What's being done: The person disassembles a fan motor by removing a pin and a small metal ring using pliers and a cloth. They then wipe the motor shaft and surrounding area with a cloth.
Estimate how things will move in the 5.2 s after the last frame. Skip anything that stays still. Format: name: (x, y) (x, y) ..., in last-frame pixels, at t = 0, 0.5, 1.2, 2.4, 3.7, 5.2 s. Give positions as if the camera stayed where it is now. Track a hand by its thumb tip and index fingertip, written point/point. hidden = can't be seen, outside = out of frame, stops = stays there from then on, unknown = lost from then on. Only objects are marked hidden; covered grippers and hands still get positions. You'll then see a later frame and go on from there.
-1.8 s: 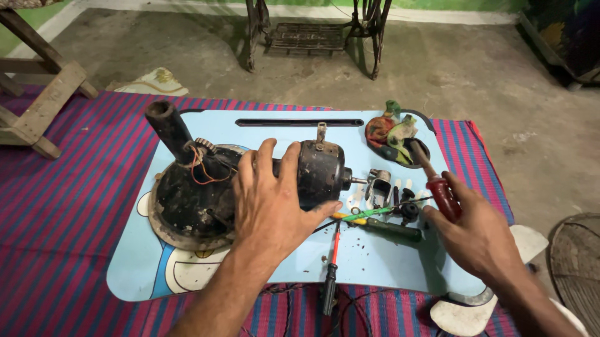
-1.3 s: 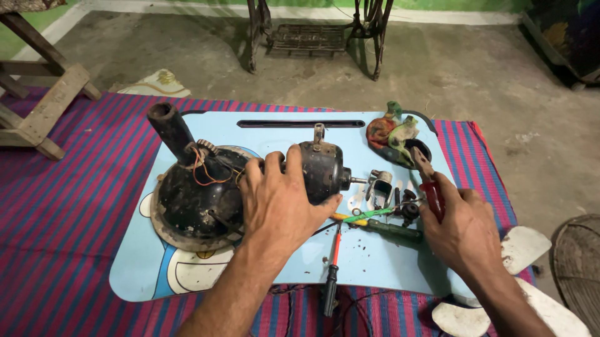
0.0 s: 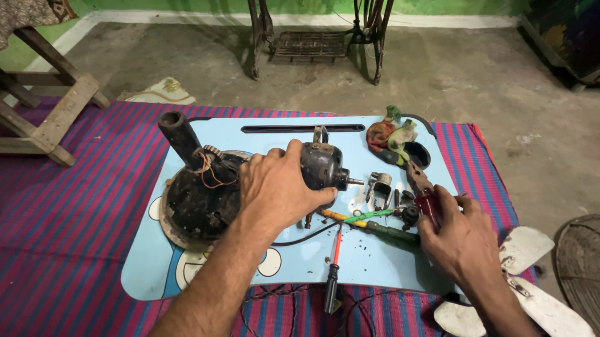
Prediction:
red-handled pliers: (427, 199) (445, 197) stops
black fan motor with base: (307, 168) (308, 166) (304, 162) (310, 161) (315, 154) (320, 157)
left hand: (333, 197)/(300, 158) (330, 193)/(296, 155) (326, 185)/(289, 153) (331, 171)/(290, 154) (346, 143)/(296, 135) (331, 132)/(312, 121)
right hand: (424, 217)/(442, 184) (373, 233)/(390, 203) (315, 229)/(357, 163) (324, 236)/(349, 151) (321, 219)/(353, 149) (359, 195)/(379, 135)

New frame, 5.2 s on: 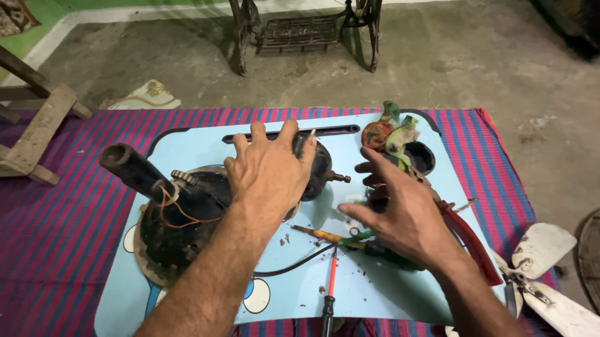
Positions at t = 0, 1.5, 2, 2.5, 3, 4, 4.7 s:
green and orange cloth: (389, 135) (402, 129) (351, 161) (343, 165) (341, 162) (348, 164) (346, 165)
right hand: (345, 211)/(365, 143) (430, 111)/(423, 114) (354, 152)/(347, 158) (337, 168)/(343, 150) (334, 159)/(342, 158) (360, 160)/(359, 144) (341, 168)/(347, 151)

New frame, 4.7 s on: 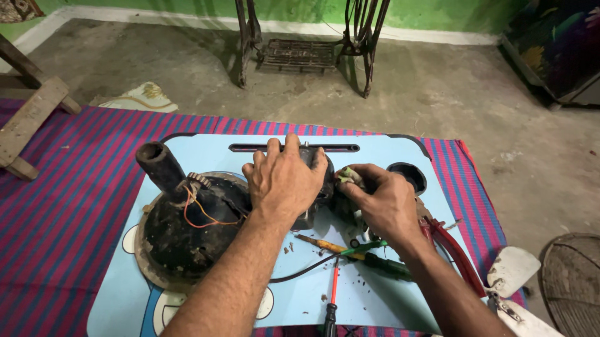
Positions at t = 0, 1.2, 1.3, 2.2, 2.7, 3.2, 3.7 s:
green and orange cloth: (349, 184) (371, 178) (368, 182) (357, 190) (367, 182) (362, 180) (378, 173)
right hand: (344, 186)/(350, 171) (397, 155)/(403, 158) (384, 168)/(391, 162) (383, 199)/(355, 169) (365, 182)/(366, 159) (355, 185)/(363, 166) (374, 167)/(385, 158)

